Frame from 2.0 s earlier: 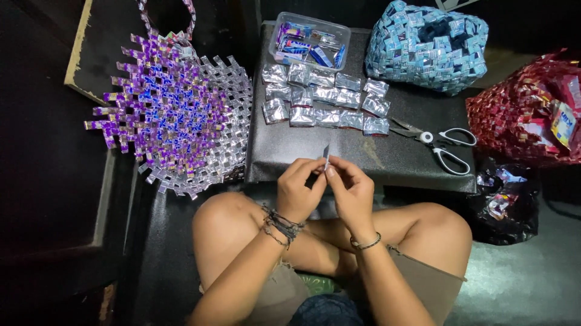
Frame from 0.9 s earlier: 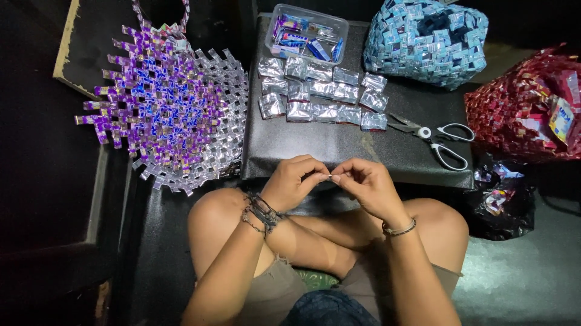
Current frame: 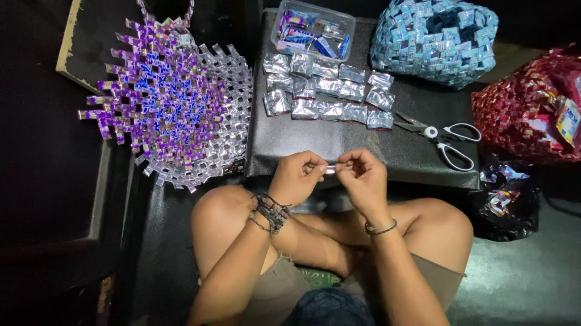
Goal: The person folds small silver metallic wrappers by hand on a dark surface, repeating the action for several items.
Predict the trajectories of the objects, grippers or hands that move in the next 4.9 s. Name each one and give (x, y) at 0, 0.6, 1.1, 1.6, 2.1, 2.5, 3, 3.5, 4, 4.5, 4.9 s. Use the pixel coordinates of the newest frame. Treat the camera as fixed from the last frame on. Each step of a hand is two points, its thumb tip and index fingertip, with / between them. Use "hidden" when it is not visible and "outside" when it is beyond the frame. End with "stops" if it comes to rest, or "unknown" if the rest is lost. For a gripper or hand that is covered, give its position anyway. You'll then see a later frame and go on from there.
silver foil wrapper: (330, 169) (329, 165) (331, 167) (327, 161) (328, 155) (322, 154) (325, 154) (329, 157) (325, 156) (327, 153) (320, 155)
left hand: (320, 168)/(323, 167) (329, 171)/(330, 158) (326, 168)/(329, 163) (318, 159)/(322, 154) (313, 153)/(314, 157) (312, 154)/(315, 156) (314, 156)/(316, 152) (324, 161)/(323, 156) (314, 157)/(315, 157) stops
right hand: (337, 169)/(340, 160) (333, 170)/(333, 161) (328, 170)/(332, 162) (332, 160)/(337, 152) (353, 151)/(349, 143) (332, 154)/(330, 151) (334, 153)/(334, 143) (328, 158)/(334, 147) (338, 153)/(335, 148) (323, 153)/(324, 151) (329, 153)/(325, 150)

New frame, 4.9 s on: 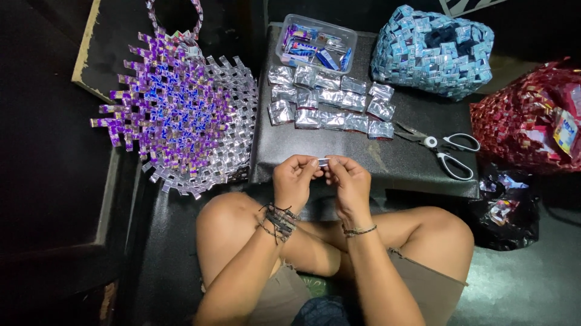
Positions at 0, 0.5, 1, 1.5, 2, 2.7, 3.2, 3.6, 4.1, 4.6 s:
silver foil wrapper: (323, 163) (322, 161) (322, 159) (330, 160) (329, 153) (328, 153) (329, 149) (325, 147) (328, 152) (435, 84)
left hand: (315, 162)/(316, 162) (312, 161)/(313, 160) (312, 160)/(311, 150) (323, 163)/(325, 156) (329, 161)/(325, 153) (319, 153)/(318, 152) (308, 141)/(309, 142) (306, 139)/(307, 141) (309, 141)/(309, 144) (316, 139)/(313, 141)
right hand: (332, 161)/(328, 158) (337, 158)/(329, 155) (335, 160)/(332, 151) (345, 154)/(335, 153) (343, 152)/(342, 153) (338, 154)/(339, 155) (343, 148)/(344, 151) (339, 147)/(339, 150) (343, 150)/(345, 155) (443, 94)/(439, 101)

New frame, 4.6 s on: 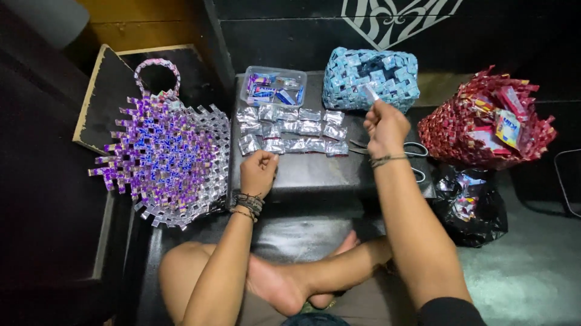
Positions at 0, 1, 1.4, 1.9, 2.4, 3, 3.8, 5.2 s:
silver foil wrapper: (336, 148) (342, 138) (339, 158) (310, 163) (285, 163) stops
right hand: (381, 101)/(378, 107) (332, 142)/(330, 141) (336, 164)/(341, 168) (308, 165)/(311, 155) (289, 161)/(289, 157) (287, 160)/(284, 151) (297, 162)/(290, 156) (286, 156)/(287, 156)

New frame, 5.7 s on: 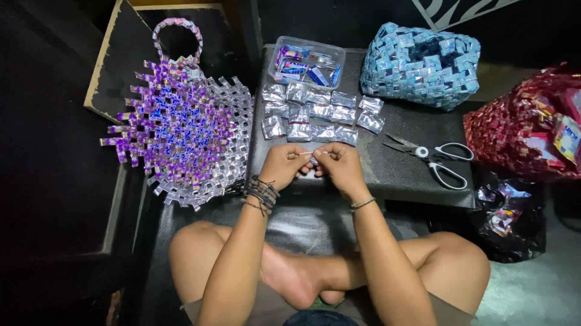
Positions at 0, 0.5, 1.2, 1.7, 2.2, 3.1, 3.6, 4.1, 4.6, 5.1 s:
left hand: (308, 157)/(309, 155) (306, 152)/(306, 150) (310, 148)/(311, 150) (308, 148)/(312, 150) (297, 147)/(309, 149) (306, 148)/(309, 147) (297, 148)/(306, 147) (310, 149)/(311, 149) (306, 148)/(309, 148) (301, 156)/(299, 156)
right hand: (317, 153)/(317, 153) (321, 147)/(319, 151) (329, 142)/(319, 149) (320, 147)/(316, 152) (325, 146)/(318, 147) (314, 144)/(315, 146) (320, 145)/(315, 148) (320, 146)/(316, 145) (316, 143)/(313, 147) (311, 150)/(311, 153)

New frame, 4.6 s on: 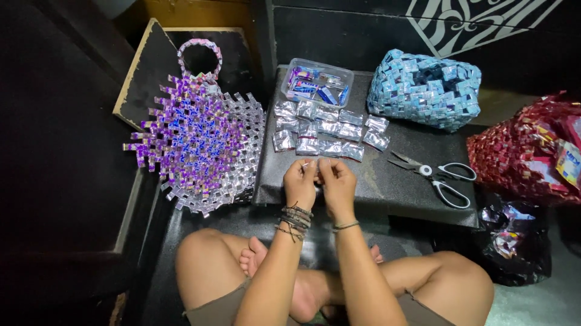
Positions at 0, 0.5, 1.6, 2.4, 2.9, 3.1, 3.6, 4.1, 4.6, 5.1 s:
silver foil wrapper: (314, 166) (312, 173) (311, 166) (312, 171) (316, 177) (317, 178) (319, 176) (317, 187) (323, 195) (327, 212)
left hand: (313, 163)/(315, 164) (307, 171)/(305, 171) (305, 168)/(305, 160) (312, 177)/(313, 161) (311, 179)/(312, 163) (313, 179)/(315, 163) (309, 176)/(315, 164) (307, 182)/(314, 176) (314, 187)/(318, 185) (332, 201)/(324, 196)
right hand: (322, 159)/(319, 162) (317, 165)/(317, 168) (321, 157)/(326, 172) (322, 179)/(322, 175) (325, 176)/(324, 179) (326, 176)/(325, 180) (323, 174)/(320, 179) (321, 181)/(323, 194) (333, 206)/(336, 211) (329, 222)/(348, 230)

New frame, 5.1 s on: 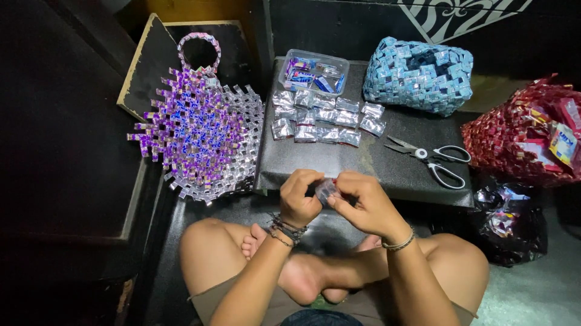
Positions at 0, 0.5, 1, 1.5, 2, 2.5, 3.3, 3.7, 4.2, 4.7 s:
silver foil wrapper: (327, 190) (335, 192) (337, 196) (331, 194) (339, 203) (352, 229) (351, 249) (346, 242) (341, 216) (345, 206)
left hand: (331, 180)/(323, 175) (338, 193)/(326, 192) (323, 183)/(319, 195) (306, 187)/(317, 190) (314, 199)/(331, 194) (352, 227)/(346, 219) (343, 254)/(344, 242) (328, 245)/(327, 236) (331, 218)/(327, 217) (325, 209)/(334, 191)
right hand: (329, 199)/(347, 207) (345, 190)/(352, 189) (346, 195)/(356, 189) (347, 192)/(354, 187) (350, 202)/(354, 194) (358, 227)/(364, 219) (355, 255)/(364, 247) (369, 256)/(368, 250) (355, 222)/(358, 224) (359, 220)/(359, 217)

